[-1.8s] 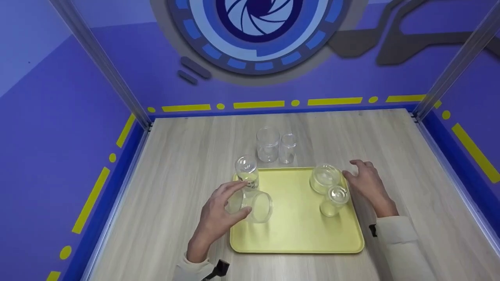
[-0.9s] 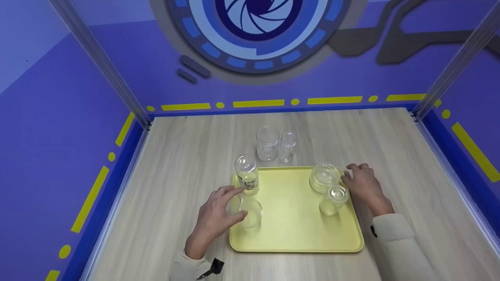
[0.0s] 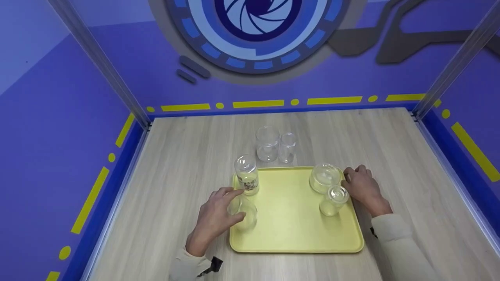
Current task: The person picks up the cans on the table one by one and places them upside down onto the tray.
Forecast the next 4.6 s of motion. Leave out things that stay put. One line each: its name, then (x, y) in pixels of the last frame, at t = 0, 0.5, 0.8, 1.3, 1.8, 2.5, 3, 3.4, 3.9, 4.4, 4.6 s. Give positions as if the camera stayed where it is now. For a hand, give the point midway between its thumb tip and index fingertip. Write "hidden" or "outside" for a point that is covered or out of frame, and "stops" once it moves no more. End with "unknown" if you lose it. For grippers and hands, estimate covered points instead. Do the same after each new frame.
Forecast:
left hand: (246, 205) (247, 204) (249, 205) (252, 206) (256, 206) (261, 208) (263, 209) (264, 196) (265, 184) (264, 171) (265, 163)

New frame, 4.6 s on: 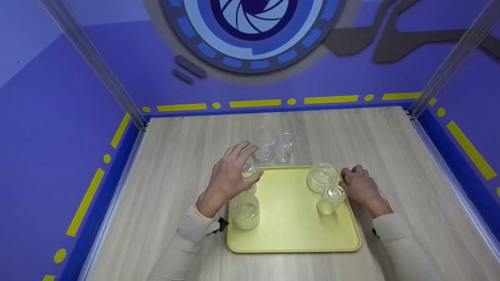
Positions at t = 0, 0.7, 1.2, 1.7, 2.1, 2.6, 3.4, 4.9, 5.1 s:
left hand: (262, 163) (263, 151) (267, 142) (273, 138) (278, 136) (281, 135) (281, 135) (275, 140) (274, 141)

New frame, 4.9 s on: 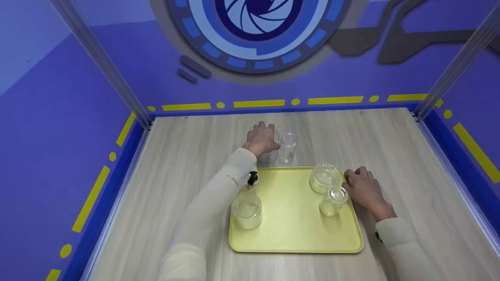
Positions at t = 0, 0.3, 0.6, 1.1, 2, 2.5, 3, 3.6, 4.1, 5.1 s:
tall wide clear plastic can: (268, 145) (268, 145) (268, 145) (269, 144) (269, 143) (268, 139) (265, 135) (264, 133) (264, 130) (275, 130)
left hand: (278, 140) (277, 141) (278, 141) (278, 142) (278, 138) (277, 134) (272, 127) (264, 124) (260, 122) (257, 124)

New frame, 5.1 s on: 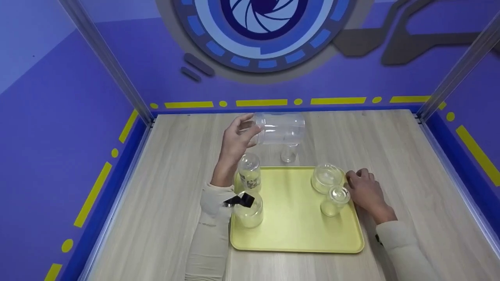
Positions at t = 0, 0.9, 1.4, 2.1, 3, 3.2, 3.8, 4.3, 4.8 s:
tall wide clear plastic can: (278, 129) (280, 142) (281, 147) (280, 150) (282, 152) (283, 153) (286, 154) stops
left hand: (260, 123) (259, 139) (258, 144) (258, 148) (259, 149) (260, 150) (263, 151) stops
right hand: (348, 183) (348, 183) (349, 183) (352, 167) (336, 156) (327, 157) (316, 158) (311, 157) (310, 158)

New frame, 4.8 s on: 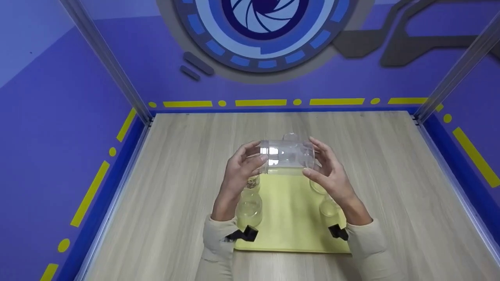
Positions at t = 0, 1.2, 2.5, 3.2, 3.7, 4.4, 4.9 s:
tall wide clear plastic can: (287, 156) (295, 156) (297, 159) (300, 163) (301, 165) (302, 168) (302, 171)
left hand: (265, 152) (241, 151) (227, 168) (230, 177) (231, 180) (233, 184) (235, 185)
right hand: (310, 158) (318, 157) (316, 158) (311, 161) (309, 163) (307, 166) (306, 169)

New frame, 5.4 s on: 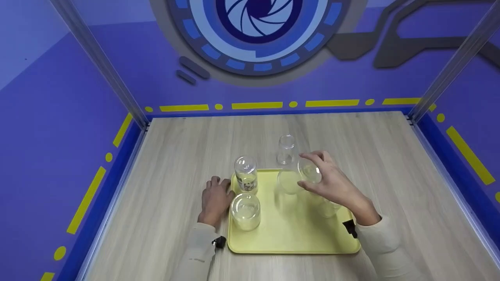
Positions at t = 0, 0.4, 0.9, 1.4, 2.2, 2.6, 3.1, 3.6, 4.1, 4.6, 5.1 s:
tall wide clear plastic can: (299, 175) (300, 176) (299, 182) (298, 187) (293, 195) (294, 196) (294, 197) (292, 199) (290, 203) (289, 206) (288, 206)
right hand: (302, 172) (302, 174) (301, 178) (299, 182) (295, 188) (293, 190) (291, 193) (290, 196) (288, 201) (285, 203) (285, 204)

